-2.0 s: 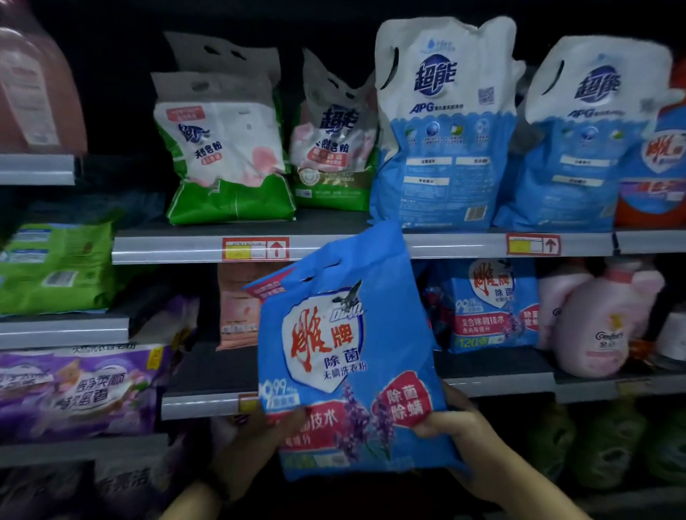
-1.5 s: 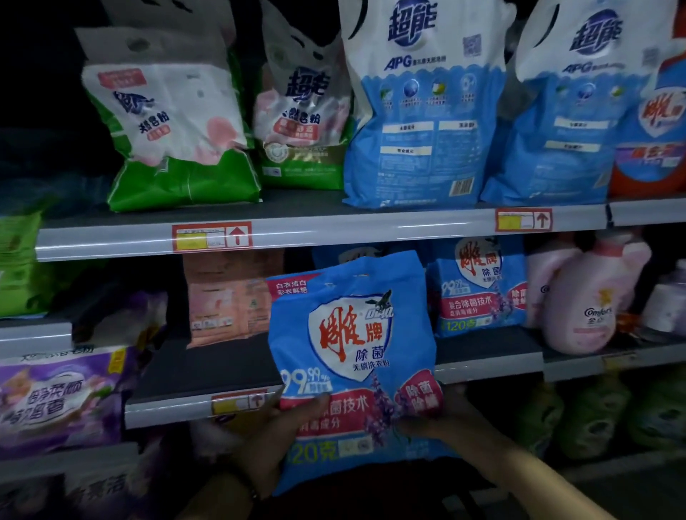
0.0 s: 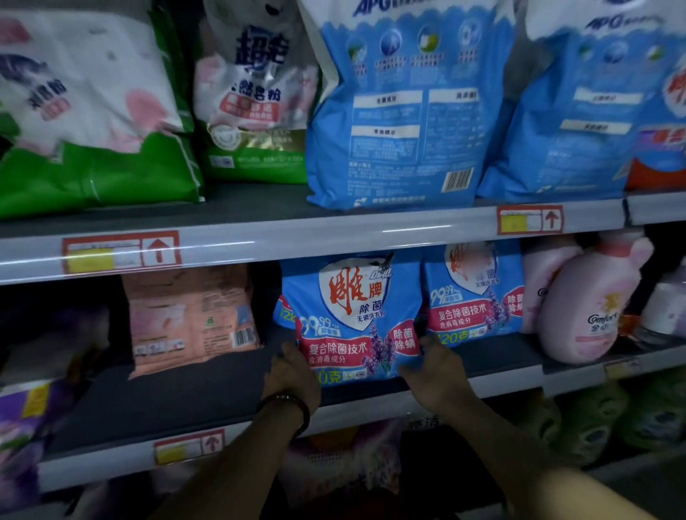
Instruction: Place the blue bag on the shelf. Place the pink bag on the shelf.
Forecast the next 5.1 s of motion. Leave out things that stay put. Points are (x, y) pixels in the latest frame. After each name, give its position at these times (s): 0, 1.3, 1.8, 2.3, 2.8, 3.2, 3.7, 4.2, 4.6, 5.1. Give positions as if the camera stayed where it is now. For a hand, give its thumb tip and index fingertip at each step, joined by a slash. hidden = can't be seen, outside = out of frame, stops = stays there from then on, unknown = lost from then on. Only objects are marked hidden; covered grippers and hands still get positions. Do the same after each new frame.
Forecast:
pink laundry powder bag: (193, 316) (205, 309) (174, 323) (185, 352) (161, 436) (142, 434) (177, 338) (195, 305) (190, 308) (123, 314)
left hand: (313, 369)/(295, 353) (175, 349)/(161, 342) (175, 376)/(166, 369) (174, 492)/(167, 417) (49, 503)/(117, 478) (67, 503)/(101, 470) (134, 404)/(129, 366) (160, 347)/(149, 330) (143, 346)/(135, 351) (226, 351)/(228, 353)
right hand: (399, 365)/(416, 348) (173, 386)/(201, 333) (139, 402)/(167, 374) (88, 469)/(164, 394) (177, 511)/(182, 459) outside/(183, 473) (209, 392)/(216, 359) (226, 336)/(240, 328) (241, 351)/(249, 341) (269, 344)/(270, 336)

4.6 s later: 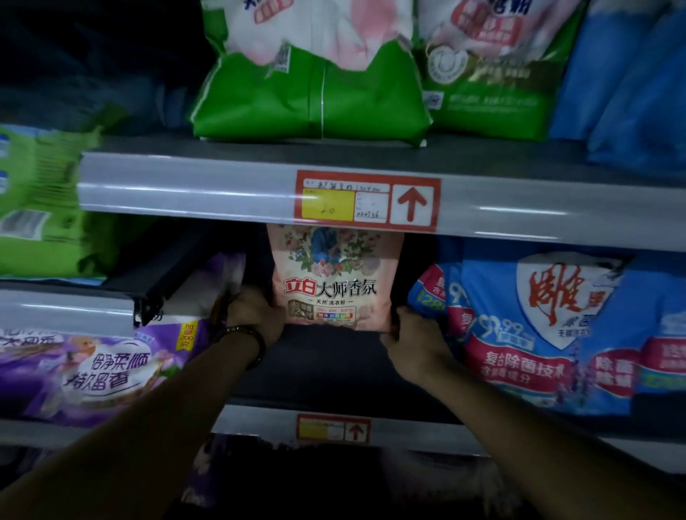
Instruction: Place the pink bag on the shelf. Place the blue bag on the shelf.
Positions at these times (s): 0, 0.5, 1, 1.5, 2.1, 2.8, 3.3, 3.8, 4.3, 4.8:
left hand: (284, 303)/(274, 306) (470, 360)/(472, 363) outside outside outside unknown
right hand: (385, 333)/(392, 323) (517, 359)/(507, 346) outside outside outside unknown

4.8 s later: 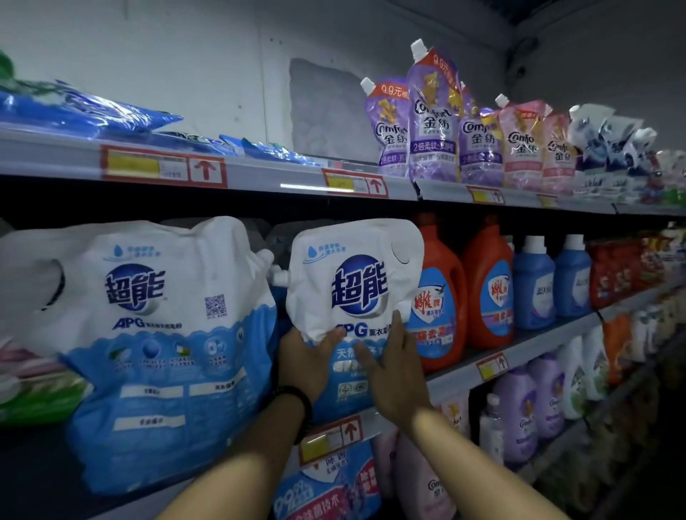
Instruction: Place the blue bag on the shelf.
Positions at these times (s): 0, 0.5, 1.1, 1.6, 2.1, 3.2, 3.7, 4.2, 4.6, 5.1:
blue and white detergent pouch: hidden hidden (19, 351) (19, 351) (96, 328) (106, 363) (131, 347) (151, 333) (155, 326) (173, 321)
blue and white detergent pouch: (155, 348) (155, 348) (14, 368) outside outside (2, 363) stops
left hand: (340, 331)/(331, 322) (265, 457)/(277, 431) (103, 461)/(137, 420) (160, 349)/(144, 311) (99, 374)/(92, 311) (116, 371)/(127, 330) (120, 383)/(134, 350) (137, 414)/(165, 353) (166, 427)/(180, 349) (179, 449)/(192, 366)
right hand: (357, 341)/(398, 308) (302, 378)/(322, 363) (138, 438)/(120, 450) (166, 424)/(157, 402) (145, 341)/(189, 317) (211, 355)/(237, 335) (191, 390)/(228, 341) (219, 371)/(250, 330) (172, 433)/(203, 341) (210, 393)/(217, 325)

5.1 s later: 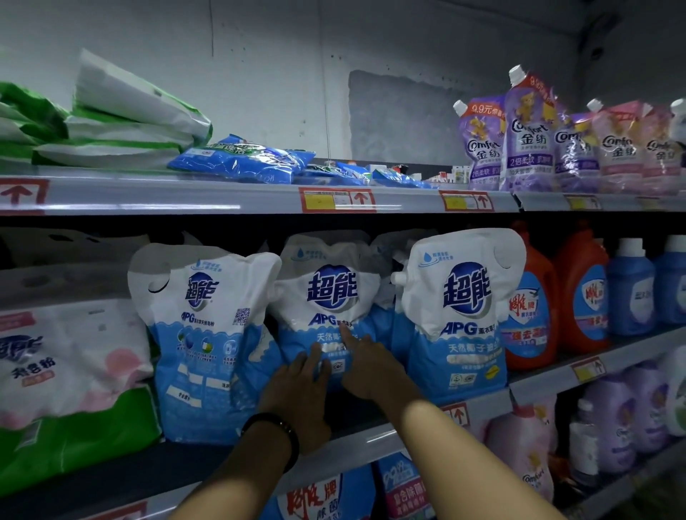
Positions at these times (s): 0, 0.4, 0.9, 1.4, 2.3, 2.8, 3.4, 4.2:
blue and white detergent pouch: (328, 314) (333, 315) (272, 321) stops
blue and white detergent pouch: (209, 341) (209, 341) (217, 340) (207, 351) (216, 380) (302, 322) (340, 330) (342, 336)
left hand: (330, 414)/(330, 351) (303, 417)/(318, 386) (221, 466)/(233, 399) (263, 442)/(170, 363) (234, 470)/(195, 421) (281, 391)/(279, 360) (340, 432)/(301, 347) (352, 420)/(321, 349)
right hand: (343, 374)/(341, 320) (320, 374)/(324, 360) (246, 325)/(255, 343) (236, 309)/(241, 336) (168, 398)/(205, 351) (343, 390)/(370, 319) (362, 396)/(376, 335) (368, 377)/(395, 334)

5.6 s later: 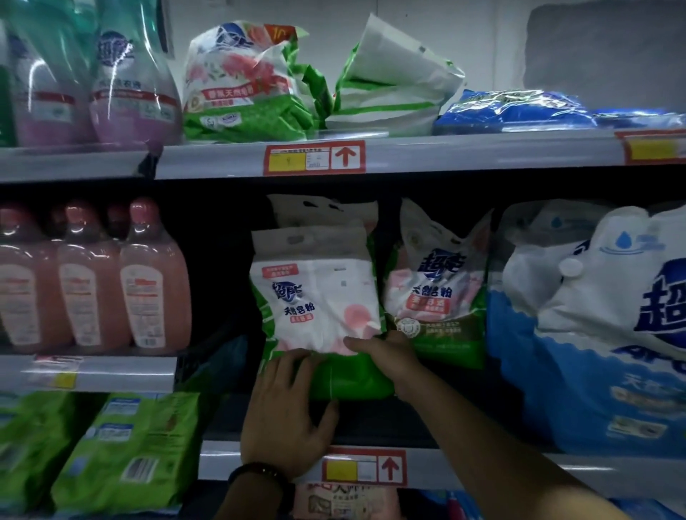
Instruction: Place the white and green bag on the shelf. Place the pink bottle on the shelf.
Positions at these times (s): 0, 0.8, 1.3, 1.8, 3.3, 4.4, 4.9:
white and green soap powder bag: (319, 313) (381, 315) (367, 309) (321, 347) (335, 305) stops
left hand: (335, 405)/(322, 363) (355, 358)/(352, 345) (366, 324)/(349, 330) (249, 343)/(267, 333) (349, 373)/(318, 340) (136, 344)/(87, 327) (161, 354)/(53, 308)
right hand: (341, 343)/(357, 338) (391, 346)/(406, 336) (330, 423)/(346, 355) (383, 403)/(381, 349) (383, 297)/(371, 321) (174, 336)/(216, 300) (149, 324)/(174, 296)

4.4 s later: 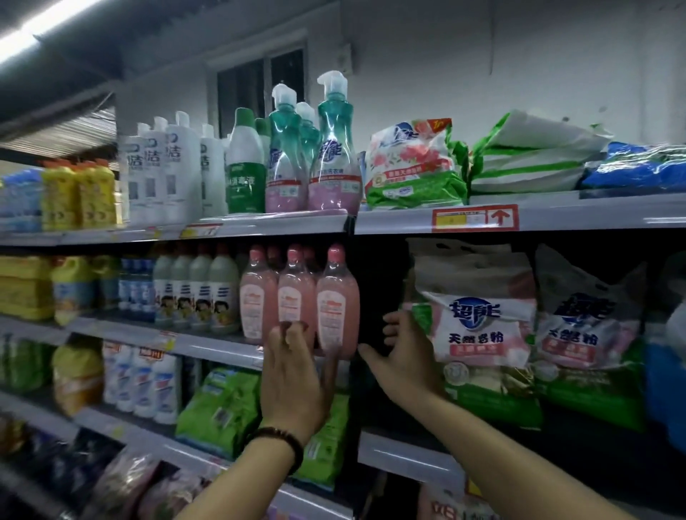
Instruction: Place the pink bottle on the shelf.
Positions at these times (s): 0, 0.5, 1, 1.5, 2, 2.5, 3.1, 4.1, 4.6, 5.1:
left hand: (335, 346)/(304, 331) (337, 358)/(276, 316) (327, 361)/(291, 343) (300, 376)/(290, 339) (296, 307)/(272, 291) (317, 306)/(310, 278) (293, 300)/(287, 240) (290, 308)/(311, 266) (274, 311)/(309, 271) (255, 315)/(265, 263)
right hand: (357, 344)/(382, 321) (331, 334)/(345, 316) (343, 328)/(343, 307) (321, 314)/(354, 317) (334, 310)/(359, 318) stops

